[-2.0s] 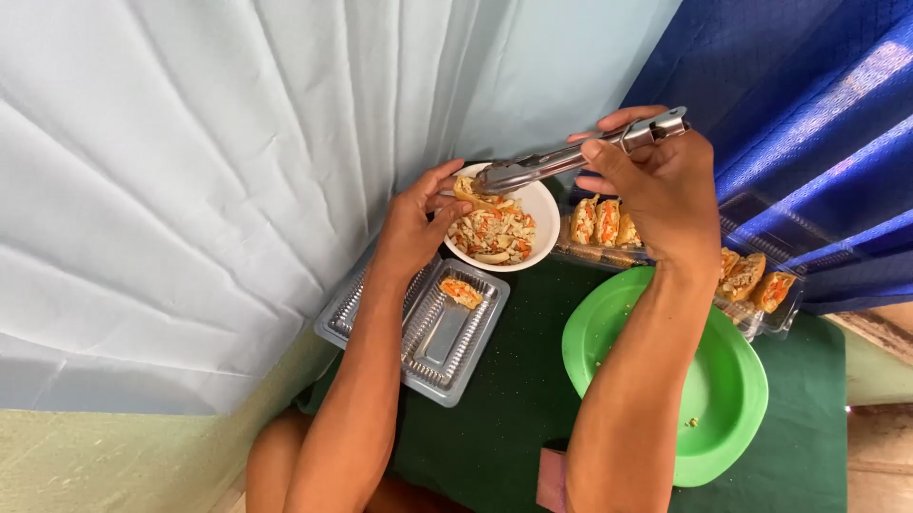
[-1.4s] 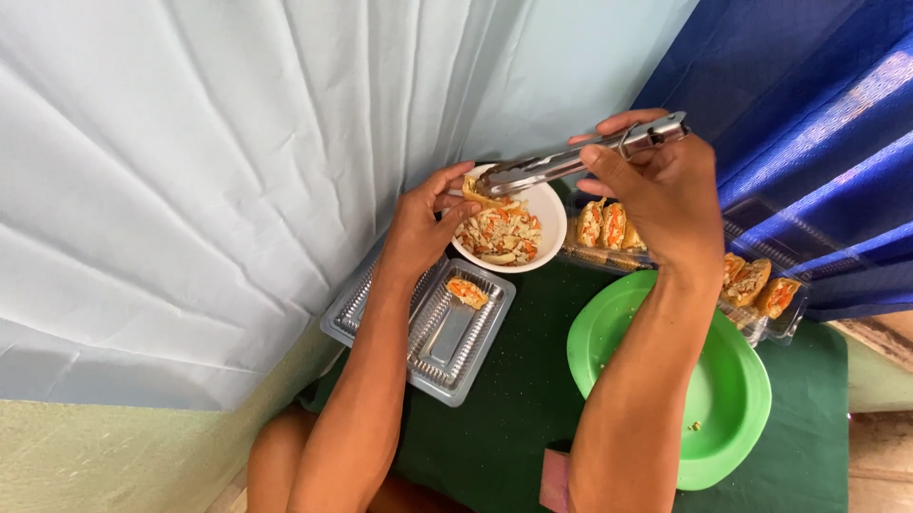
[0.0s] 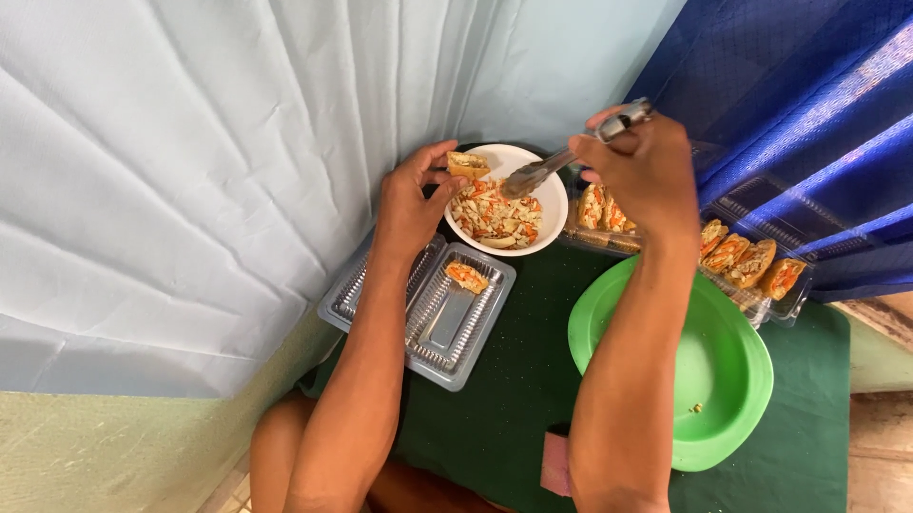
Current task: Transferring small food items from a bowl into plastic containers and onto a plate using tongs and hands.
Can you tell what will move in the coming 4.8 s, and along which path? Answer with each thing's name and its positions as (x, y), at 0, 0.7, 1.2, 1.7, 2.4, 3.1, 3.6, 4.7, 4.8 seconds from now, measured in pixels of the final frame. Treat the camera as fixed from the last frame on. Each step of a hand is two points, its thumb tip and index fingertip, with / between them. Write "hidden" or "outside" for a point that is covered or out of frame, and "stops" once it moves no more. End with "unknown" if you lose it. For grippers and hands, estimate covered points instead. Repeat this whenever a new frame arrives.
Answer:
metal tongs: (571, 152) (566, 137) (602, 138) (553, 156) (627, 128) (574, 133) (560, 169) (590, 130) (589, 134)
right hand: (572, 141)/(586, 131) (574, 139)/(589, 112) (613, 132)/(630, 108) (547, 152)/(563, 133) (644, 127)/(664, 96) (586, 134)/(599, 104) (558, 161)/(573, 147) (608, 124)/(623, 95) (605, 127)/(618, 100)

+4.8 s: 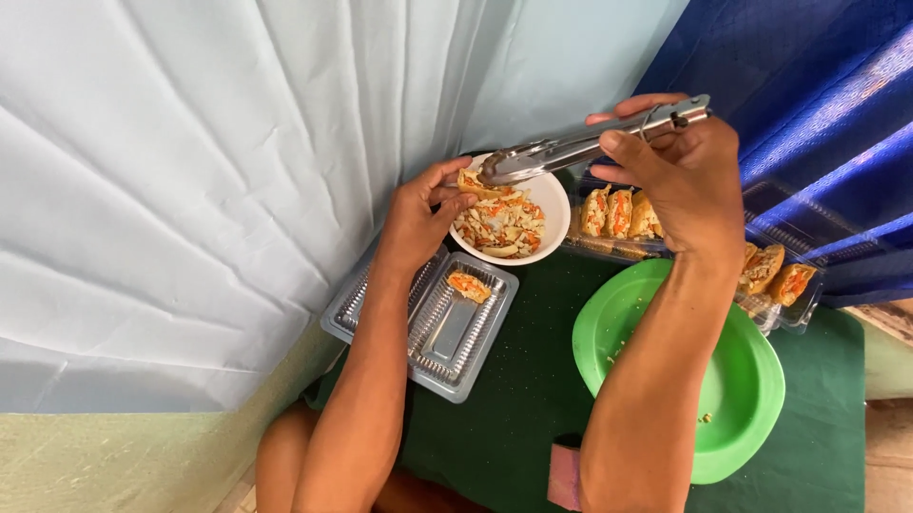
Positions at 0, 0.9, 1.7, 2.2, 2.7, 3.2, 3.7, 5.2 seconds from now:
metal tongs: (592, 143) (565, 161) (546, 173) (631, 145) (589, 139) (594, 131) (608, 151) (556, 152)
stuffed fried tofu pocket: (478, 185) (469, 173) (468, 174) (476, 181) (479, 184) (483, 182) (476, 142) (462, 178)
left hand: (471, 204)/(469, 161) (462, 194)/(455, 154) (461, 196)/(454, 157) (464, 200)/(466, 156) (473, 203)/(472, 159) (475, 203)/(475, 160) (473, 162)/(464, 124) (462, 193)/(446, 164)
right hand: (608, 136)/(620, 107) (570, 149)/(583, 133) (545, 163)/(556, 148) (653, 127)/(669, 116) (607, 128)/(620, 105) (615, 116)/(630, 93) (622, 134)/(638, 126) (557, 145)/(575, 128)

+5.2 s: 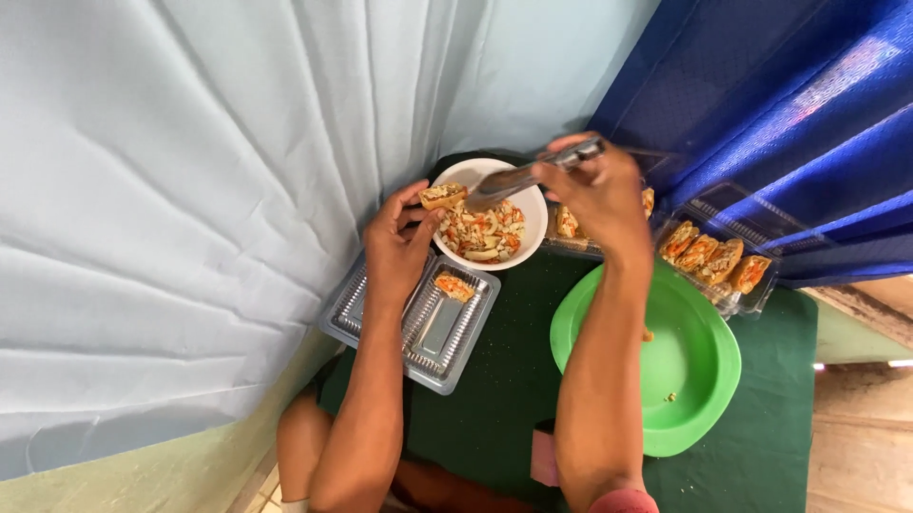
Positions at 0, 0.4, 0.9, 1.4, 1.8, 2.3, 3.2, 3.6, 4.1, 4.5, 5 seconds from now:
metal tongs: (531, 174) (572, 175) (520, 190) (512, 178) (571, 164) (516, 177) (522, 181) (573, 171) (541, 171) (543, 172) (552, 168)
right hand: (531, 169)/(549, 149) (577, 161)/(593, 156) (528, 169)/(540, 162) (508, 178)/(522, 165) (576, 163)/(592, 147) (519, 173)/(529, 160) (523, 180)/(530, 160) (589, 162)/(600, 145) (563, 164)/(571, 136) (564, 160)/(575, 141) (575, 157)/(586, 138)

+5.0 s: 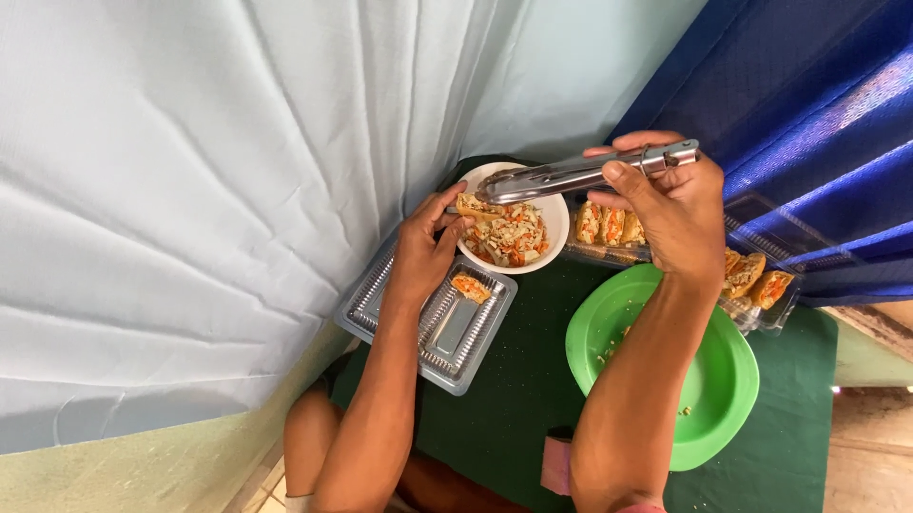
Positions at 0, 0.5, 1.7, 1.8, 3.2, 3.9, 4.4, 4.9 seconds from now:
metal tongs: (585, 172) (581, 178) (599, 178) (611, 170) (588, 173) (580, 180) (547, 181) (581, 182)
stuffed fried tofu pocket: (478, 208) (478, 211) (463, 198) stops
left hand: (468, 221)/(465, 180) (470, 223)/(467, 183) (455, 210)/(445, 172) (458, 219)/(441, 172) (459, 212)/(453, 179) stops
right hand: (610, 162)/(621, 144) (604, 170)/(616, 149) (615, 169)/(628, 151) (640, 169)/(655, 139) (604, 162)/(617, 150) (587, 174)/(604, 162) (549, 176)/(562, 159) (584, 174)/(599, 162)

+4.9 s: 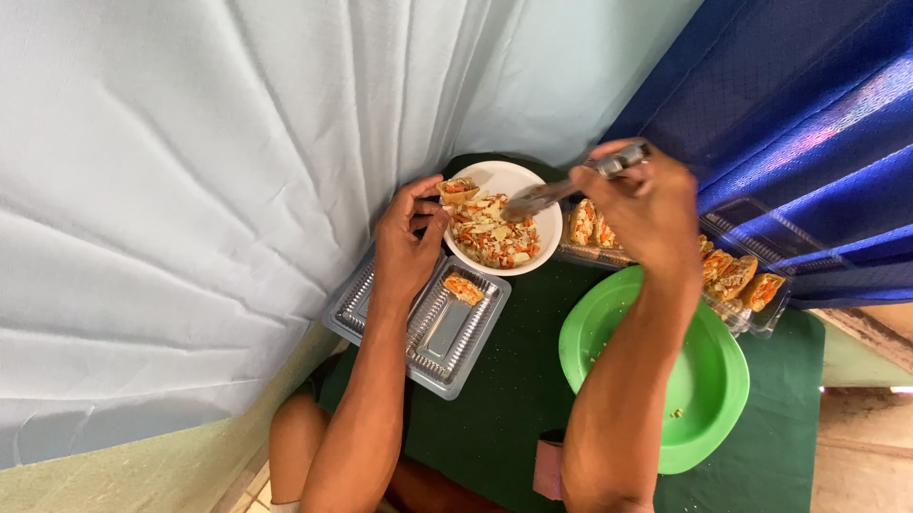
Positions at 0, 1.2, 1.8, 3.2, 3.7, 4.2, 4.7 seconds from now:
metal tongs: (573, 181) (592, 181) (594, 174) (590, 174) (587, 180) (598, 174) (576, 181)
stuffed fried tofu pocket: (458, 191) (460, 191) (459, 192) (460, 193) (461, 195) (464, 201) (473, 209)
left hand: (449, 207)/(439, 177) (450, 207)/(442, 178) (450, 209)/(441, 178) (449, 207)/(442, 178) (447, 209)/(442, 177) (450, 222)/(448, 180) (459, 223)/(460, 186)
right hand: (576, 172)/(591, 161) (600, 175)/(613, 162) (609, 164)/(620, 153) (601, 167)/(612, 157) (592, 173)/(604, 159) (617, 172)/(632, 143) (593, 180)/(598, 152)

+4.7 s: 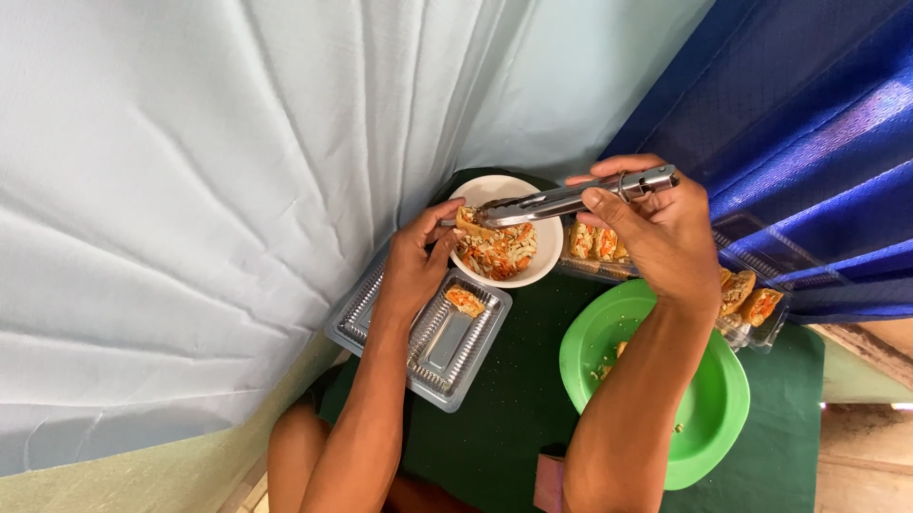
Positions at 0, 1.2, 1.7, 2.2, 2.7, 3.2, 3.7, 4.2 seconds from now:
metal tongs: (576, 198) (587, 195) (596, 193) (598, 193) (585, 192) (572, 182) (574, 183) (581, 183)
stuffed fried tofu pocket: (475, 224) (470, 214) (472, 213) (469, 213) (472, 222) (474, 215) (504, 198) (501, 199)
left hand: (462, 237)/(463, 202) (454, 228)/(452, 193) (459, 226)/(453, 194) (453, 225)/(449, 192) (457, 231)/(458, 194) (462, 230)/(457, 196) (490, 212)/(487, 176) (488, 211)/(485, 179)
right hand: (592, 197)/(598, 170) (597, 186)/(609, 174) (607, 187)/(620, 173) (608, 181)/(622, 166) (608, 183)/(617, 160) (616, 166)/(619, 156) (628, 167)/(625, 176) (633, 162)/(626, 177)

